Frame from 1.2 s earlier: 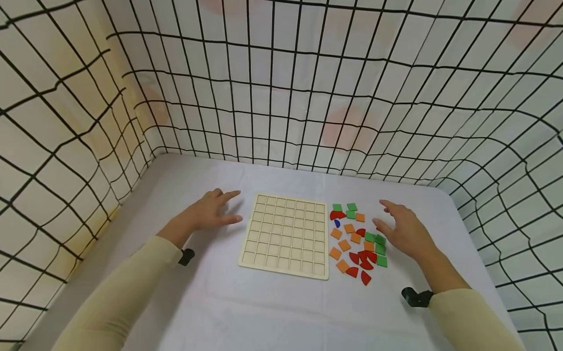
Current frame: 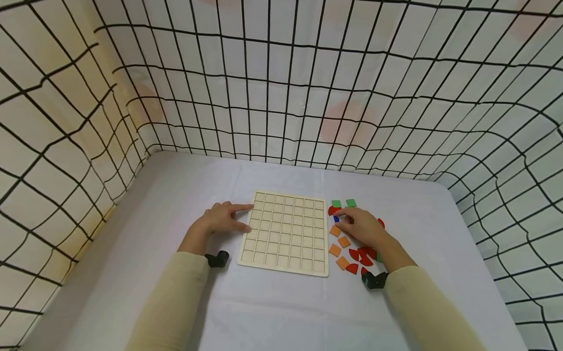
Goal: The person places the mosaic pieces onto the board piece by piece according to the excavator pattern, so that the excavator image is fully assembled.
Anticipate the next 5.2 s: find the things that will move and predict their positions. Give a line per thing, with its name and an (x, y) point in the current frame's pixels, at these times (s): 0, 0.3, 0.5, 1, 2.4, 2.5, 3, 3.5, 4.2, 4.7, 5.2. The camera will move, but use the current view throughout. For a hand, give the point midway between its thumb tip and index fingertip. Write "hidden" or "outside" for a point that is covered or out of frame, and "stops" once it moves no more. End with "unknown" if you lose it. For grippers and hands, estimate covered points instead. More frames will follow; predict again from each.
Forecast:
blue semicircle tile: (336, 219) (337, 219) (337, 219) (338, 219) (322, 222) stops
right hand: (338, 221) (339, 221) (339, 221) (339, 221) (323, 223) stops

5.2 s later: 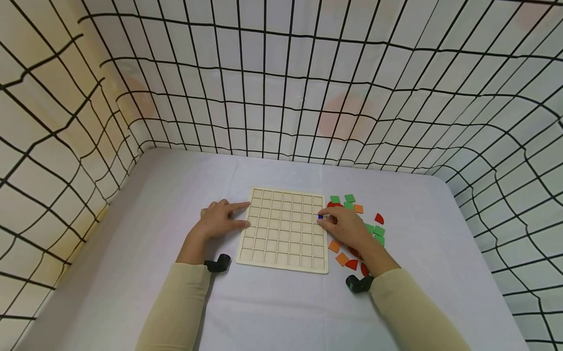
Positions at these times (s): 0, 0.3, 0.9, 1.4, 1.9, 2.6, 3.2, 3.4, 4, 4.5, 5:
orange square tile: (334, 247) (334, 247) (334, 247) (336, 246) (337, 242) (323, 227) (318, 228) stops
right hand: (321, 219) (323, 217) (336, 244) (342, 248) (342, 244) (329, 228) (324, 228) (324, 228) (359, 220) (363, 221) (362, 225)

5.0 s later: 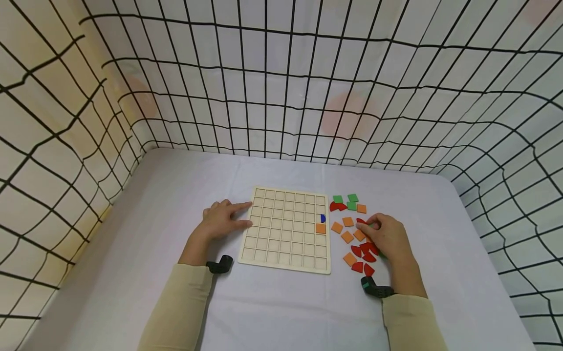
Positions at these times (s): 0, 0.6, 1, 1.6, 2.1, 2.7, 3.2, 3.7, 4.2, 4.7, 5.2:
red quarter-circle tile: (361, 221) (361, 221) (360, 221) (334, 229) (321, 237) stops
red quarter-circle tile: (365, 247) (365, 247) (365, 247) (365, 247) (365, 247) (365, 247) (365, 247) (365, 247) (365, 247) (365, 246) (358, 237)
right hand: (366, 225) (363, 223) (361, 224) (335, 233) (322, 240) (322, 239) (325, 238) (327, 237) (363, 220) (368, 246) (363, 237)

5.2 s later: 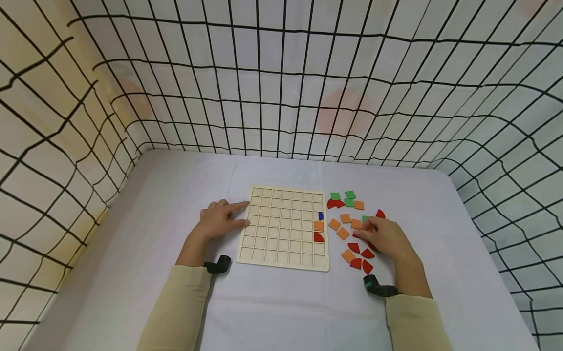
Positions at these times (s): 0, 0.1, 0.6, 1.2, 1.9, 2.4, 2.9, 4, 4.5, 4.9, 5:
red quarter-circle tile: (356, 234) (355, 234) (354, 233) (353, 234) (340, 232) (319, 245) stops
right hand: (361, 234) (359, 233) (354, 235) (353, 236) (342, 235) (322, 248) (321, 249) (323, 245) (356, 229) (367, 229) (367, 229)

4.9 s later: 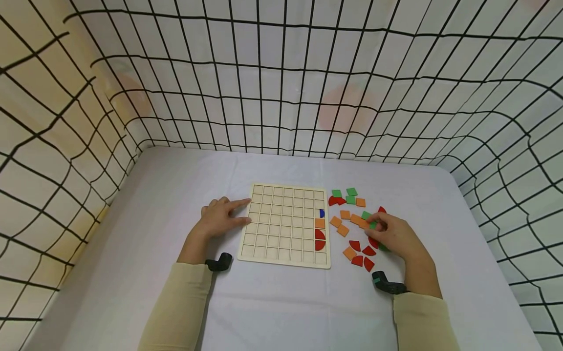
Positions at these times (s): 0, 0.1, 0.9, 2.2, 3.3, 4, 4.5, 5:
orange square tile: (363, 224) (363, 224) (362, 226) (314, 234) (308, 233) stops
right hand: (369, 227) (369, 227) (366, 228) (320, 235) (313, 235) (351, 219) (358, 221) (358, 222)

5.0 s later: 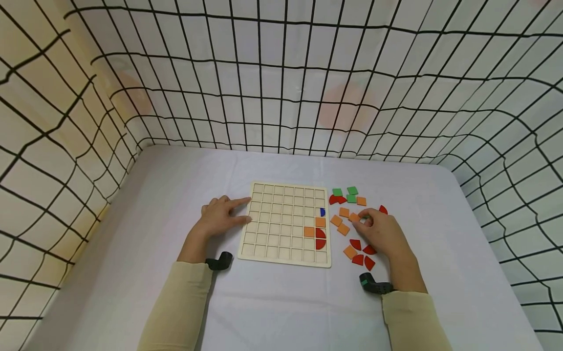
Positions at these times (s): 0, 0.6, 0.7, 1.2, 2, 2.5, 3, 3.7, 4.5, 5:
orange square tile: (354, 217) (340, 224) (337, 225) (317, 234) (309, 242) stops
green square tile: (368, 214) (368, 214) (368, 214) (368, 214) (368, 214) (368, 214) (368, 214) (368, 214) (363, 211) (332, 215)
right hand: (359, 221) (345, 226) (341, 228) (322, 237) (315, 245) (315, 245) (330, 230) (366, 216) (365, 213) (334, 218)

